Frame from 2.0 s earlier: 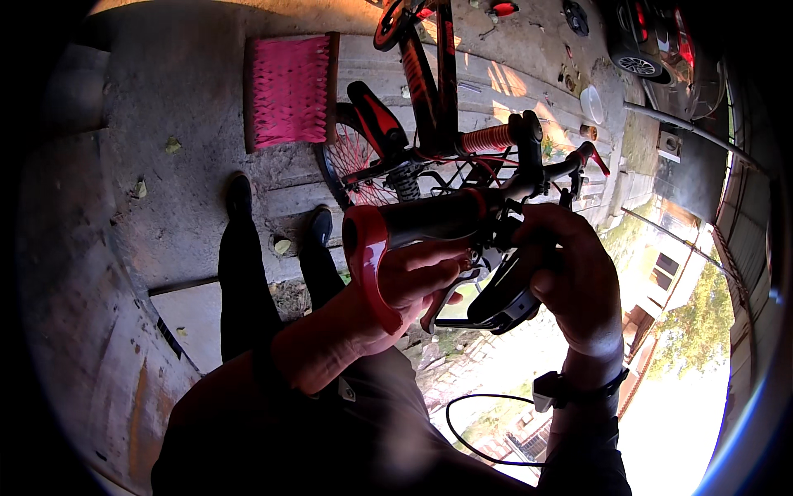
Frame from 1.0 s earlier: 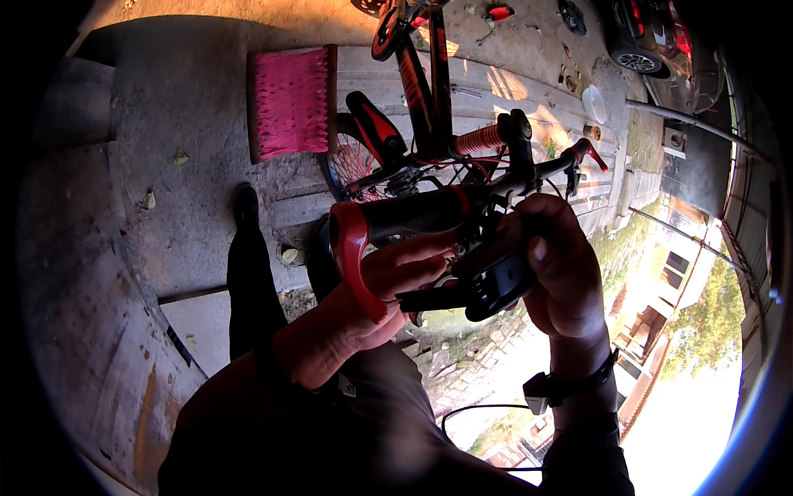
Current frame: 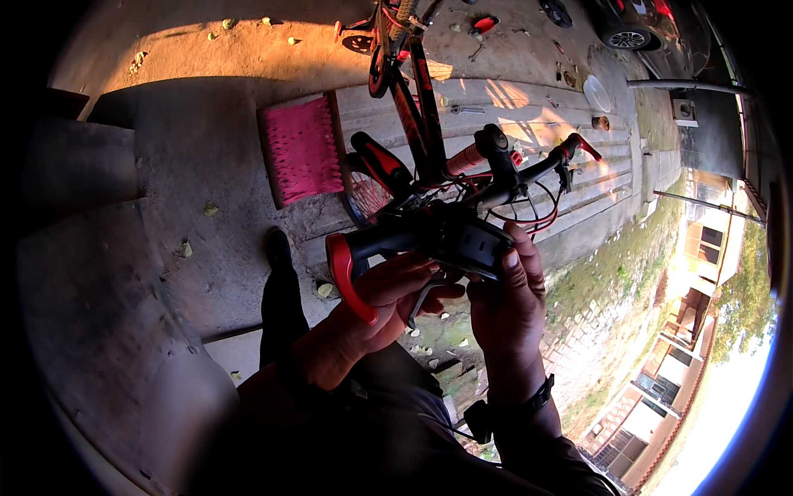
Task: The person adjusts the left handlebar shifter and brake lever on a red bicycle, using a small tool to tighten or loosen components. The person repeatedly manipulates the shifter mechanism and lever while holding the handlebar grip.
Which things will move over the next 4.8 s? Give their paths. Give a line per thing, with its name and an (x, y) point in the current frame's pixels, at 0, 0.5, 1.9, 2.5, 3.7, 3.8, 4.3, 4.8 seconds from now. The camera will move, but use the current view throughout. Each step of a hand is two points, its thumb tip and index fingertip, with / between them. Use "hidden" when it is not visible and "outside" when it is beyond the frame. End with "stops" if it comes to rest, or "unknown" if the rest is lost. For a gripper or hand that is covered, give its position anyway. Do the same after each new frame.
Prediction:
right hand: (516, 251)/(508, 217) (488, 265)/(498, 225) (470, 282)/(505, 235) (473, 286)/(451, 224) (511, 259)/(462, 223) (500, 247)/(472, 216) (493, 263)/(510, 225) (494, 282)/(493, 214)

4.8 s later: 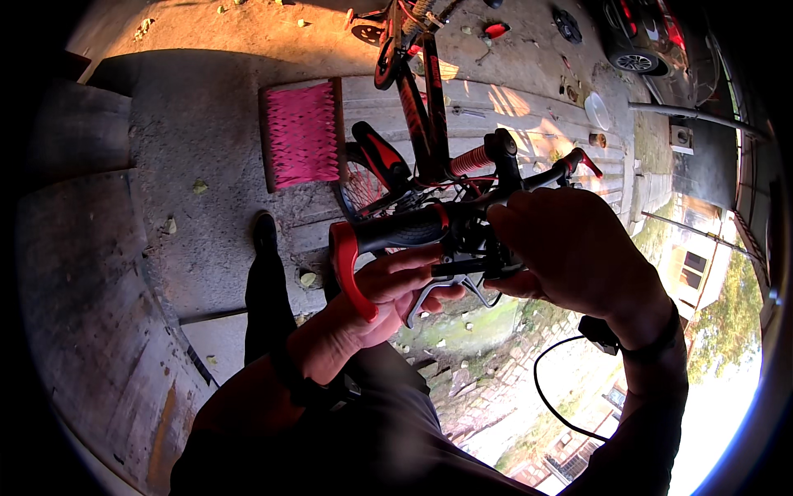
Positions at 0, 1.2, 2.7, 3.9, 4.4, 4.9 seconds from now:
black folding multi-tool: (494, 257) (539, 292) (468, 272) (484, 275) stops
left hand: (425, 274)/(446, 252) (428, 263)/(450, 247) (437, 262)/(456, 245) (447, 274)/(453, 250) stops
right hand: (497, 287)/(503, 219) (534, 294)/(527, 259) (478, 253)/(479, 250) (477, 266)/(478, 255) stops

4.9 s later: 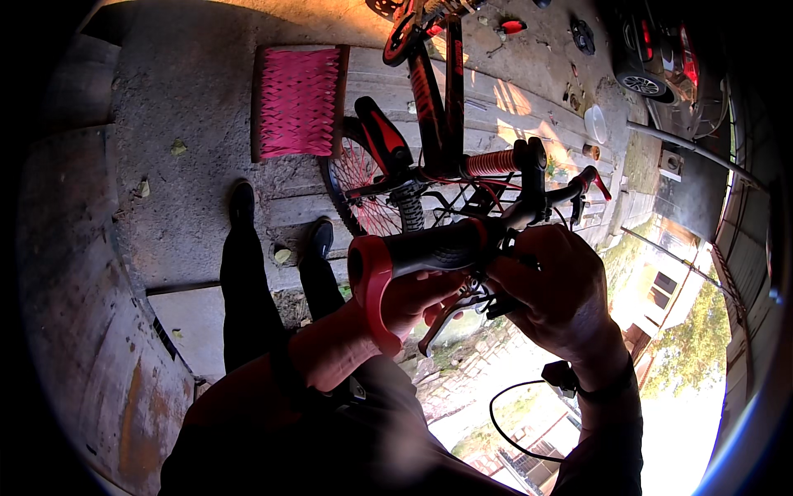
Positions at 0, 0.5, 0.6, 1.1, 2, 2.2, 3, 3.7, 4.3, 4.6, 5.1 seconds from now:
black folding multi-tool: (504, 298) (501, 298) (502, 299) (502, 299) (500, 297) (500, 297) (542, 292) (534, 370) (481, 457) outside (586, 492)
left hand: (456, 284)/(463, 262) (456, 285)/(464, 263) (457, 285)/(466, 262) (457, 286)/(465, 262) (458, 286)/(463, 264) (459, 284)/(463, 262) (464, 282)/(471, 252) (436, 266)/(441, 257) outside/(450, 413) outside/(467, 460) outside/(558, 449)
right hand: (502, 287)/(502, 274) (502, 286)/(502, 274) (502, 286)/(502, 273) (501, 288)/(501, 274) (500, 288)/(503, 275) (500, 288)/(504, 276) (525, 282)/(529, 265) (539, 355)/(551, 335) (528, 434)/(520, 409) outside/(571, 478) (651, 459)/(632, 470)

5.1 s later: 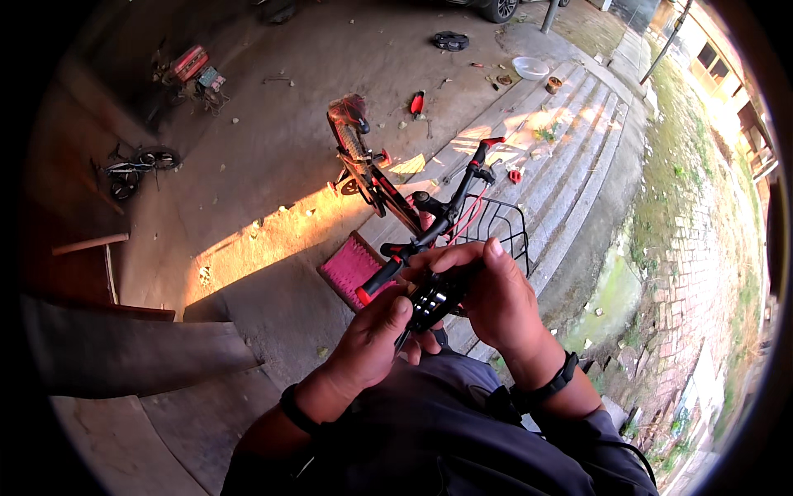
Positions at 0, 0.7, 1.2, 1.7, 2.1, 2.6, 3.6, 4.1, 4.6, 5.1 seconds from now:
black folding multi-tool: (434, 299) (447, 279) (444, 280) (460, 299) (457, 301) (448, 289) (453, 280) (383, 265) (386, 260) (390, 259)
left hand: (400, 296)/(428, 294) (420, 275)/(438, 264) (428, 294)/(442, 272) (435, 316)/(452, 288) (431, 319)/(447, 289) (440, 318)/(443, 283) (427, 288)/(442, 263) (377, 272)/(378, 247) (383, 266)/(388, 243) (384, 268)/(388, 244)
right hand: (497, 243)/(436, 268) (474, 318)/(448, 226) (441, 321)/(454, 231) (510, 269)/(476, 247) (485, 274)/(494, 256) (469, 256)/(486, 256) (478, 281)/(476, 241) (457, 286)/(453, 277) (429, 280)/(420, 278) (423, 274)/(411, 272)

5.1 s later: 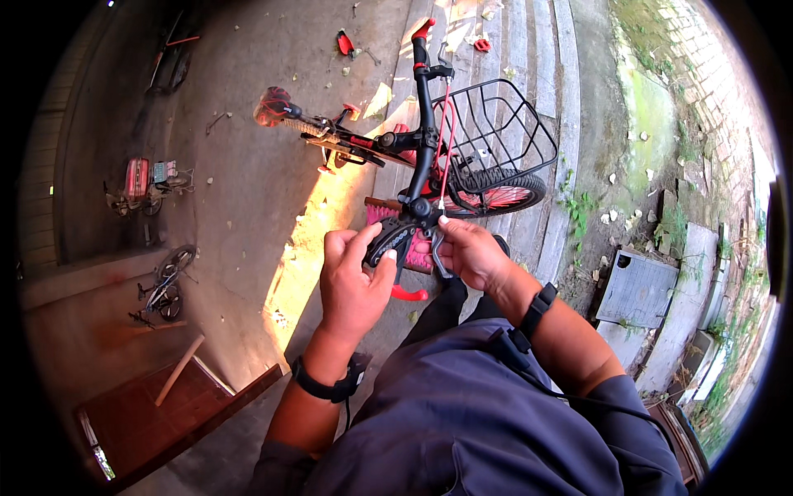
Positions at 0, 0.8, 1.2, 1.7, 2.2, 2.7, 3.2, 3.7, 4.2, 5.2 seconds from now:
black folding multi-tool: (389, 242) (395, 232) (387, 230) (382, 236) (386, 241) (392, 246) (385, 240) (383, 227) (396, 215) (416, 193)
left hand: (389, 255)/(377, 228) (374, 248)/(390, 210) (372, 247)/(382, 213) (385, 259)/(374, 226) (389, 264)/(376, 232) (402, 270)/(383, 242) (389, 266)/(375, 233) (369, 246)/(376, 209) (369, 212)/(395, 194) (405, 228)/(398, 188)
right hand: (442, 221)/(428, 226) (441, 220)/(426, 222) (440, 220)/(424, 224) (440, 220)/(423, 223) (440, 221)/(424, 224) (440, 220)/(423, 225) (441, 225)/(425, 223) (426, 228)/(418, 225) (452, 220)/(444, 212) (414, 210)/(425, 148)

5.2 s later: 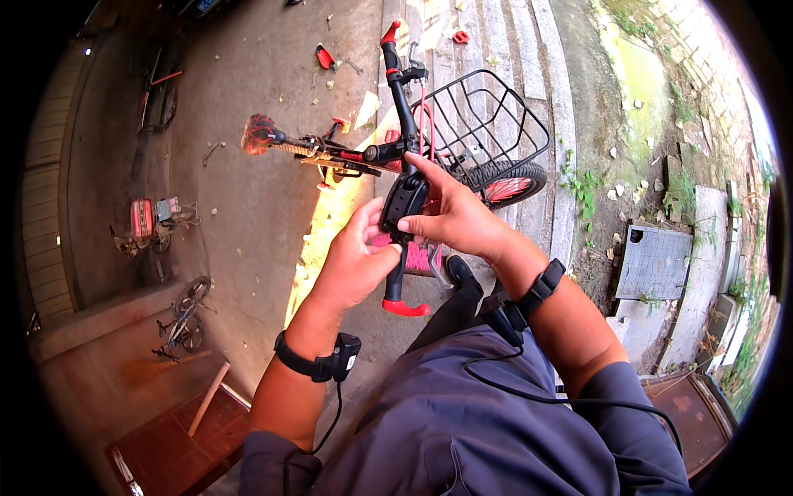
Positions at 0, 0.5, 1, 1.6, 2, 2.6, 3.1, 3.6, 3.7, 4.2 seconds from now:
black folding multi-tool: (403, 206) (431, 222) (413, 250) (397, 258) (395, 256) (387, 257) (395, 222) (406, 220) stops
left hand: (396, 244)/(385, 203) (405, 249)/(418, 202) (389, 261)/(407, 216) (416, 273)/(382, 235) (410, 274)/(389, 233) (387, 279)/(384, 231) (380, 228)/(413, 218) (400, 232)/(419, 228) stops
right hand: (402, 224)/(406, 158) (461, 215)/(455, 201) (437, 275)/(440, 279) (456, 250)/(444, 252) (441, 221)/(424, 245) (435, 228)/(428, 248) (434, 227)/(428, 248) (442, 220)/(432, 231) (447, 204)/(436, 206) (396, 155)/(391, 163)

